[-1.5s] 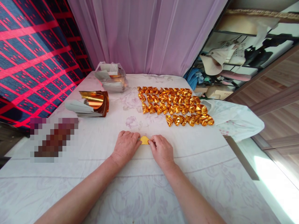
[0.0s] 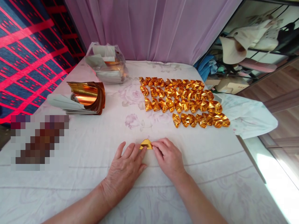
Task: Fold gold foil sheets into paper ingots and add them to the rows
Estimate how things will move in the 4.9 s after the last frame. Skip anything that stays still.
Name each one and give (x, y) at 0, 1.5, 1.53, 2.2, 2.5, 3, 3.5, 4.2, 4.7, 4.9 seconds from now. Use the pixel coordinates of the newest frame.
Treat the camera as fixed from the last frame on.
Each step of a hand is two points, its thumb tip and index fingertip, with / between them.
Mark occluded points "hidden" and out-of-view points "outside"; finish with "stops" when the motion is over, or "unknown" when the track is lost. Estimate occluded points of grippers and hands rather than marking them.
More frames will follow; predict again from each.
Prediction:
left hand: (145, 161)/(146, 149) (145, 161)/(147, 149) (145, 161)/(147, 149) (144, 161)/(146, 150) (142, 161)/(144, 151) (137, 159)/(141, 151) (134, 158)/(139, 152) (140, 161)/(144, 151) (138, 163)/(143, 152) (136, 163)/(141, 153)

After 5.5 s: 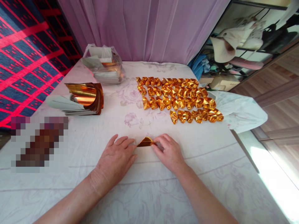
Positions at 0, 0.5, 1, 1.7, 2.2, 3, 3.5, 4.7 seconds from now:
folded gold foil sheet: (146, 142) (146, 141) (141, 142) (141, 138) (143, 140) stops
left hand: (134, 152)/(137, 147) (139, 150)/(141, 142) (141, 147)/(139, 140) (137, 143)/(137, 137) (138, 148)/(140, 147) (138, 157)/(141, 151) stops
right hand: (154, 144)/(153, 143) (155, 145)/(152, 147) (147, 151)/(146, 152) (152, 147)/(144, 144) (146, 151)/(142, 150) (149, 149)/(147, 151) (148, 146)/(148, 150) (148, 145)/(149, 149)

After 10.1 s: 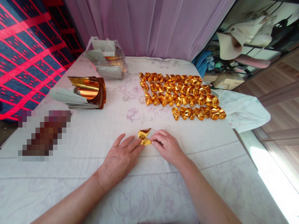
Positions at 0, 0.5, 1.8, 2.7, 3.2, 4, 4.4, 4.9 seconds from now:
left hand: (137, 153)/(144, 147) (136, 153)/(142, 147) (141, 154)/(144, 143) (137, 148)/(139, 140) (140, 151)/(140, 143) (142, 143)/(142, 144) stops
right hand: (154, 141)/(150, 142) (154, 141)/(150, 143) (165, 137)/(156, 133) (152, 143)/(146, 144) (150, 141)/(147, 141) (149, 140)/(147, 141) (151, 140)/(149, 141) (151, 139)/(150, 141)

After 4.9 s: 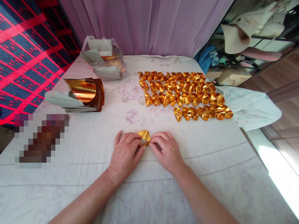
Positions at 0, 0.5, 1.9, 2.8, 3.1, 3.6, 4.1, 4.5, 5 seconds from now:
left hand: (142, 146)/(142, 148) (142, 146)/(141, 148) (141, 149)/(147, 146) (142, 149)/(146, 146) (141, 149)/(146, 145) (141, 149)/(147, 145) (141, 150)/(147, 145) (141, 152)/(148, 146) (140, 153)/(146, 146)

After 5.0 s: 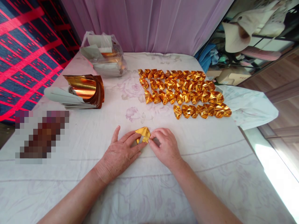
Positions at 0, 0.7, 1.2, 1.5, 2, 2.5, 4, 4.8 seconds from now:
left hand: (140, 149)/(146, 143) (137, 153)/(142, 147) (137, 153)/(142, 147) (137, 153)/(140, 148) (130, 143)/(133, 143) (131, 143)/(136, 137) (134, 140)/(136, 137) (137, 139)/(136, 139)
right hand: (151, 139)/(151, 141) (152, 139)/(150, 140) (147, 142)/(150, 139) (150, 141)/(150, 140) (153, 140)/(149, 140) (150, 141)/(146, 141) (148, 141)/(144, 140) (148, 138)/(147, 140)

